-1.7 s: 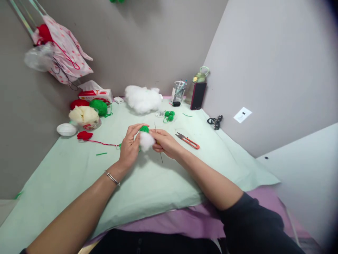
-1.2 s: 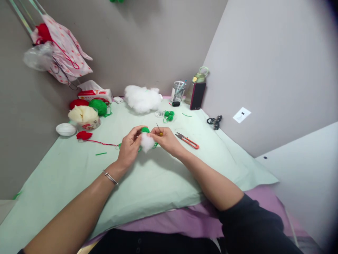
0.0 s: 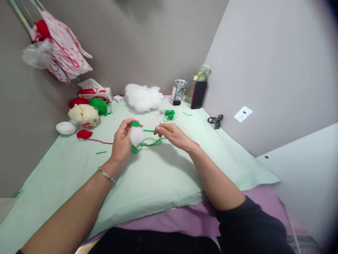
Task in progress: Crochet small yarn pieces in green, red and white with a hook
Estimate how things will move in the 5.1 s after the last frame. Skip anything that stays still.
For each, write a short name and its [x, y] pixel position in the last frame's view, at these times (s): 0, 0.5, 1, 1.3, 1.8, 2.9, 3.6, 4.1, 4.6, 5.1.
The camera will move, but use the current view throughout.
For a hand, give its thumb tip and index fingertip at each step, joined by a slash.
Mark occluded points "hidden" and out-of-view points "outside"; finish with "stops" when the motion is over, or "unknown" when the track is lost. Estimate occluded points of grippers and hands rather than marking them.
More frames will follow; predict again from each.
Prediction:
green crochet piece with white stuffing: [136, 132] [141, 135] [145, 136] [148, 137] [146, 138] [148, 132] [143, 131] [143, 131] [141, 131] [148, 138]
left hand: [137, 127]/[137, 123] [142, 130]/[143, 125] [144, 131]/[143, 126] [147, 133]/[147, 128] [150, 136]/[144, 132] [150, 132]/[148, 132] [148, 132]/[143, 132] [149, 132]/[143, 132] [149, 134]/[142, 132] [150, 134]/[146, 131]
right hand: [156, 128]/[157, 137] [146, 138]/[148, 142] [149, 129]/[152, 133] [150, 135]/[153, 140] [150, 137]/[152, 142] [150, 132]/[155, 138] [148, 136]/[152, 140] [149, 136]/[152, 140] [146, 133]/[151, 141] [149, 135]/[154, 140]

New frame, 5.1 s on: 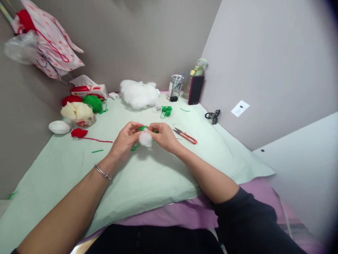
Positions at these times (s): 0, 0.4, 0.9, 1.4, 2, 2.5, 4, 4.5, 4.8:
right hand: [146, 132]/[151, 137] [144, 135]/[144, 140] [147, 133]/[150, 136] [144, 137]/[144, 138] [148, 131]/[149, 136] [147, 132]/[147, 136] [142, 132]/[145, 138] [145, 133]/[146, 137] [143, 138]/[145, 140]

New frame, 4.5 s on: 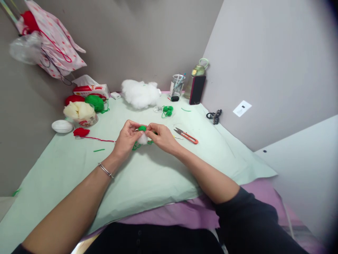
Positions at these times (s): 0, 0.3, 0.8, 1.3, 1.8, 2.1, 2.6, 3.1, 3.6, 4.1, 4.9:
green crochet piece with white stuffing: [143, 133] [140, 136] [144, 130] [135, 128] [136, 131] [138, 132] [136, 131] [139, 131] stops
yellow-handled crochet hook: [172, 137] [172, 137] [172, 137] [172, 137] [164, 129] [157, 135] [156, 138] [157, 139] [144, 140] [154, 140] [159, 128]
left hand: [146, 131]/[139, 127] [143, 132]/[140, 129] [146, 128]/[147, 121] [137, 125]/[136, 119] [140, 130]/[141, 126] [141, 130]/[142, 126] [140, 129]/[139, 124] [142, 130]/[142, 126] [141, 131]/[142, 131] [137, 125]/[141, 125] [139, 126]/[144, 124]
right hand: [146, 133]/[148, 137] [145, 137]/[146, 140] [145, 128]/[149, 134] [159, 124]/[154, 121] [164, 130]/[163, 133] [152, 131]/[149, 135] [147, 134]/[148, 138] [146, 133]/[146, 139] [141, 141]/[148, 146] [144, 135]/[142, 141] [148, 124]/[147, 128]

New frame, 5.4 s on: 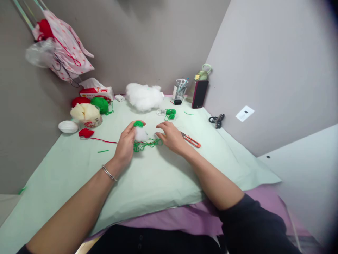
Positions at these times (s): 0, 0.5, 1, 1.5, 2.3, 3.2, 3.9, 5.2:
green crochet piece with white stuffing: [139, 131] [146, 133] [147, 136] [149, 136] [147, 137] [150, 133] [149, 130] [150, 134]
left hand: [140, 127]/[143, 126] [144, 131]/[148, 127] [146, 133]/[148, 127] [150, 134]/[147, 130] [150, 134]/[144, 132] [152, 133]/[147, 130] [150, 131]/[147, 132] [152, 133]/[146, 129]
right hand: [156, 133]/[153, 131] [155, 126]/[158, 133] [147, 135]/[151, 140] [151, 133]/[154, 138] [152, 137]/[151, 140] [154, 133]/[155, 136] [151, 133]/[154, 136] [155, 137]/[156, 138]

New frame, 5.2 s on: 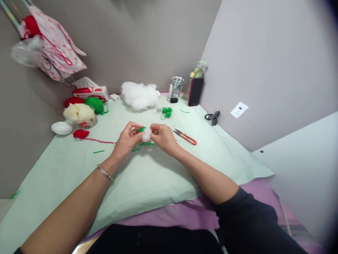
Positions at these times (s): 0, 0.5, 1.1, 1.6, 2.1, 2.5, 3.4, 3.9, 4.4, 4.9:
green crochet piece with white stuffing: [145, 133] [140, 132] [142, 133] [138, 131] [140, 133] [143, 133] [140, 132] stops
left hand: [147, 132]/[142, 128] [144, 135]/[138, 128] [147, 131]/[140, 128] [141, 128]/[135, 126] [143, 130]/[138, 128] [148, 133]/[140, 129] [146, 132]/[138, 130] [144, 131]/[140, 127] [146, 131]/[142, 128] [143, 129]/[143, 127]
right hand: [151, 136]/[152, 136] [143, 132]/[146, 138] [146, 134]/[149, 138] [144, 130]/[148, 135] [144, 134]/[147, 138] [147, 132]/[150, 136] [145, 134]/[147, 140] [143, 129]/[148, 136] [145, 133]/[147, 138] [145, 134]/[149, 139]

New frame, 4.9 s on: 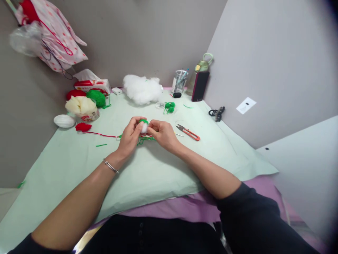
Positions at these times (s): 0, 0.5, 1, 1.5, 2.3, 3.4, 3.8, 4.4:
yellow-handled crochet hook: [174, 133] [174, 133] [174, 133] [174, 133] [165, 125] [154, 132] [158, 137] hidden
left hand: [147, 123]/[146, 121] [146, 127]/[142, 124] [149, 123]/[149, 120] [149, 122]/[150, 117] [146, 123]/[143, 118] [144, 124]/[142, 116] [145, 125]/[145, 122] [144, 126]/[148, 128]
right hand: [148, 129]/[152, 134] [144, 132]/[148, 137] [147, 122]/[152, 129] [145, 126]/[150, 132] [168, 128]/[165, 129] [148, 127]/[149, 135] [145, 128]/[147, 133] [145, 134]/[148, 139]

